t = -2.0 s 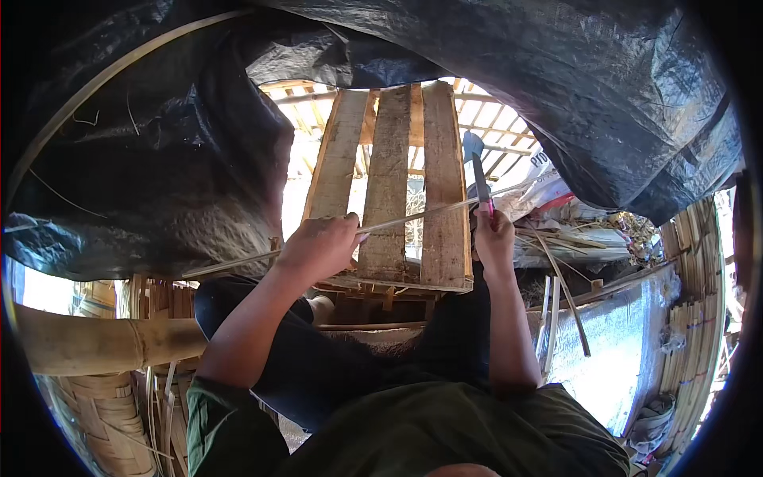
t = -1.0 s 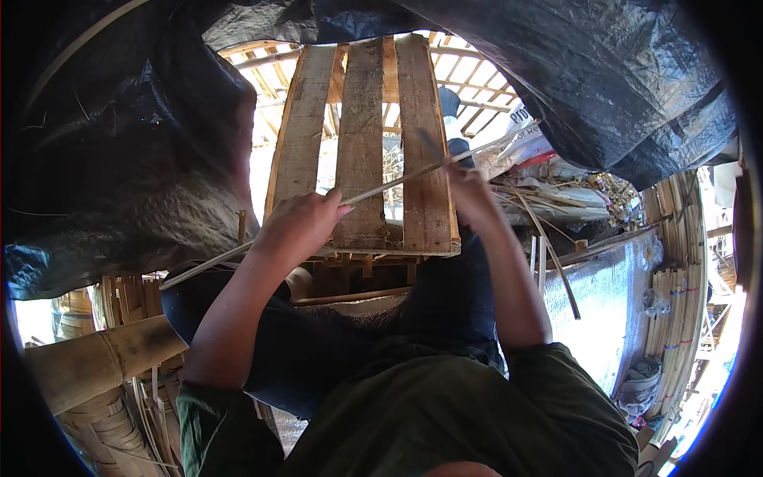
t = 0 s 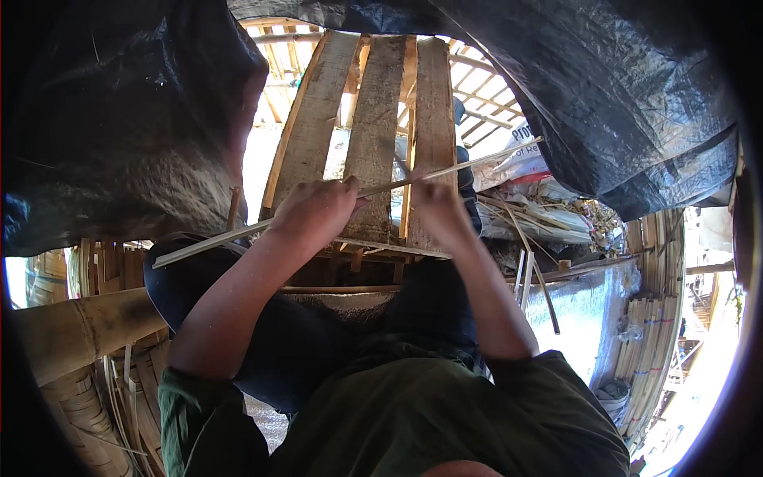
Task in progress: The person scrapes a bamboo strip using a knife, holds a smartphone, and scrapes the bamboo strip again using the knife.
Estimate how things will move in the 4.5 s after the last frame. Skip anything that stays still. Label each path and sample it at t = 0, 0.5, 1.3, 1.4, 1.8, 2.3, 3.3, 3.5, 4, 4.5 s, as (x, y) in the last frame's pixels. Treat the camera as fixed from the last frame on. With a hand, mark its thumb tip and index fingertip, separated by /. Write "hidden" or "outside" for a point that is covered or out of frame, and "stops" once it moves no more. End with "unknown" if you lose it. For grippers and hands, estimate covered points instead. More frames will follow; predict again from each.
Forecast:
knife with pink handle: (411, 176) (455, 151) (436, 154) (445, 155) (396, 173) (457, 152) (431, 156) (444, 151) (453, 155) (461, 160)
right hand: (418, 175)/(419, 209) (461, 152)/(455, 189) (439, 163)/(438, 201) (451, 161)/(445, 195) (408, 180)/(412, 211) (463, 157)/(457, 193) (443, 160)/(446, 188) (451, 158)/(452, 186) (460, 160)/(460, 190) (467, 160)/(465, 195)

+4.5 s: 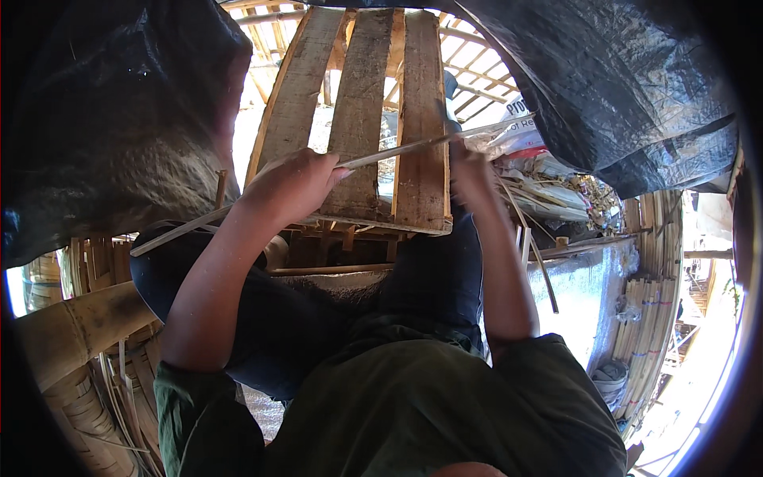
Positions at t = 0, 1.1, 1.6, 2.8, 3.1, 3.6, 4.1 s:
long thin bamboo strip: (349, 165) (353, 159) (384, 147) (398, 152) (397, 152) (402, 155) (402, 155)
knife with pink handle: (453, 134) (429, 134) (448, 132) (471, 137) (460, 136) (446, 137) (438, 138)
left hand: (342, 171)/(323, 172) (348, 167)/(328, 167) (385, 154)/(360, 156) (396, 156)/(372, 161) (392, 160)/(370, 162) (402, 161)/(377, 167) (403, 163)/(376, 167)
right hand: (459, 133)/(458, 169) (449, 135)/(451, 168) (464, 138)/(460, 169) (474, 134)/(468, 160) (462, 138)/(457, 169) (453, 143)/(452, 181) (451, 145)/(453, 185)

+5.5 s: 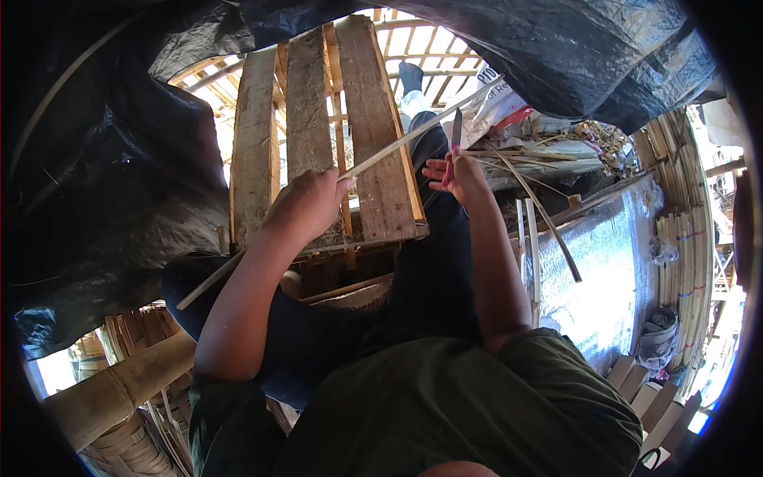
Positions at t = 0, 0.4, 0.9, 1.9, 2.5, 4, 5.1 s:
long thin bamboo strip: (354, 171) (357, 173) (358, 161) (330, 171) (322, 166) (358, 170) (350, 184)
knife with pink handle: (457, 140) (456, 144) (444, 125) (434, 140) (438, 150) (446, 133) (439, 144)
left hand: (347, 179)/(329, 191) (343, 193)/(326, 194) (312, 181)/(310, 170) (316, 187)/(298, 187) (294, 187)/(278, 192) (314, 201)/(297, 201) (315, 206)/(311, 203)
right hand: (455, 145)/(444, 157) (451, 152)/(439, 164) (430, 133)/(422, 143) (444, 161)/(439, 173) (447, 159)/(440, 180) (428, 140)/(426, 166) (435, 146)/(435, 175)

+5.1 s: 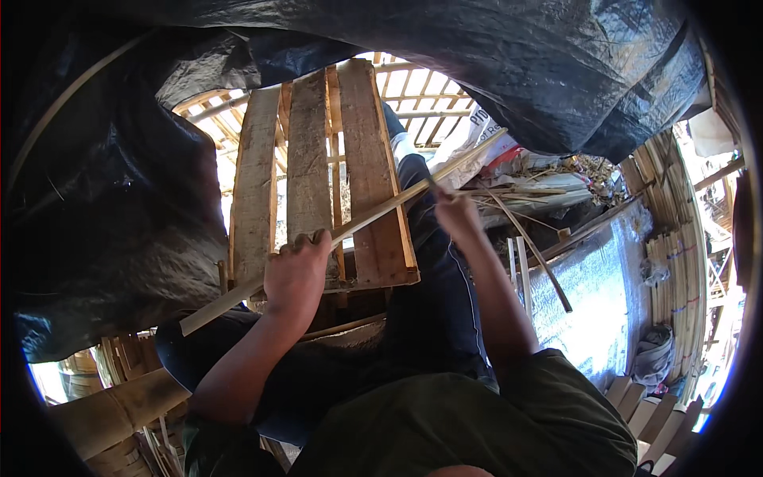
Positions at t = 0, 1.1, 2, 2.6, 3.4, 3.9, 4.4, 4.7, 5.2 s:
long thin bamboo strip: (352, 227) (348, 230) (353, 222) (339, 211) (349, 210) (356, 209) stops
knife with pink handle: (434, 187) (384, 198) (395, 184) (414, 190) (408, 173) (432, 170) (389, 181) (432, 171) (383, 185)
left hand: (318, 246)/(315, 243) (330, 250)/(321, 248) (341, 240)/(330, 240) (326, 225)/(307, 226) (323, 226)/(323, 219) (323, 231)/(328, 221) stops
right hand: (430, 189)/(430, 217) (405, 191)/(411, 214) (406, 191)/(414, 221) (427, 190)/(432, 220) (421, 177)/(426, 196) (428, 174)/(429, 202) (406, 181)/(409, 207) (438, 180)/(433, 192) (406, 196)/(398, 207)

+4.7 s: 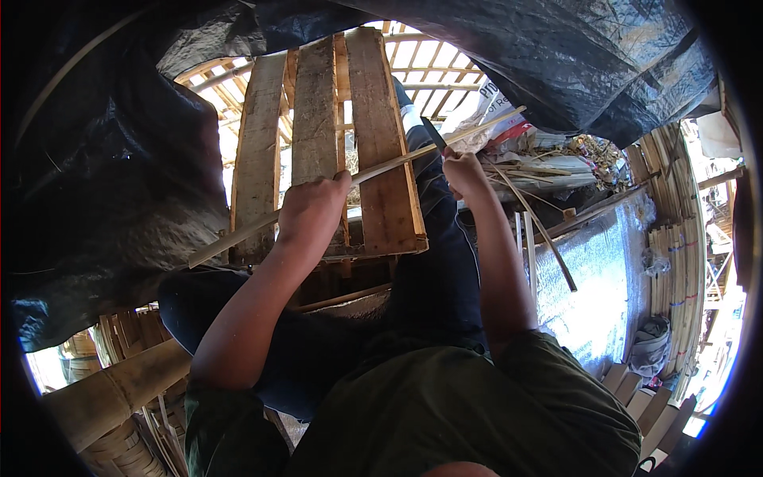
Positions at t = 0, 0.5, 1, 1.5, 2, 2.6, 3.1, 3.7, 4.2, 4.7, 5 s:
long thin bamboo strip: (361, 175) (361, 176) (363, 175) (352, 182) (364, 174) (356, 177) (357, 180) (361, 182) (362, 186) (370, 182) (376, 181)
knife with pink handle: (439, 141) (389, 152) (388, 152) (421, 141) (418, 133) (425, 135) (447, 129) (351, 74) (420, 139) (429, 148) (423, 145)
left hand: (330, 194)/(335, 185) (329, 195)/(333, 190) (334, 193)/(332, 190) (345, 195)/(334, 192) (345, 198)/(333, 189) (331, 195)/(307, 203) (333, 201)/(312, 207) (346, 200)/(329, 202) (343, 205)/(325, 195) (341, 206)/(318, 208) (336, 211)/(318, 209)
right hand: (445, 150)/(439, 162) (412, 164)/(404, 176) (398, 155)/(404, 186) (417, 151)/(419, 178) (411, 149)/(413, 169) (412, 151)/(419, 169) (434, 145)/(429, 155) (377, 94)/(384, 91) (433, 146)/(431, 163) (428, 153)/(430, 177) (425, 156)/(427, 179)

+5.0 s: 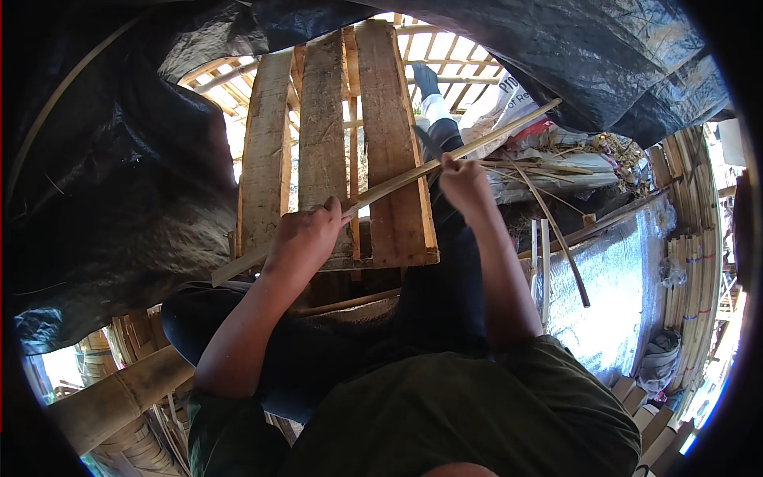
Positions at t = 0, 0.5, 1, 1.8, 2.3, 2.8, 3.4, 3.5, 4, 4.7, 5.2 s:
long thin bamboo strip: (384, 188) (382, 192) (380, 191) (355, 187) (359, 196) (364, 198) (368, 197) (368, 199) (376, 191) (373, 192) (363, 202)
knife with pink handle: (435, 149) (427, 154) (409, 162) (426, 142) (437, 155) (454, 143) (451, 152) (457, 151) (463, 150) (421, 157) (446, 151)
left hand: (341, 220)/(323, 218) (335, 221)/(325, 218) (344, 220)/(328, 216) (296, 220)/(278, 226) (328, 217)/(312, 214) (335, 222)/(318, 216) (331, 223)/(315, 216) (333, 224)/(318, 219) (333, 218)/(319, 213) (336, 215)/(325, 209) (353, 216)/(341, 208)
right hand: (437, 162)/(439, 185) (432, 167)/(433, 198) (423, 168)/(427, 190) (427, 162)/(436, 156) (434, 170)/(443, 173) (464, 152)/(468, 179) (462, 159)/(462, 190) (466, 154)/(466, 184) (465, 154)/(462, 183) (443, 156)/(442, 180) (461, 152)/(458, 181)

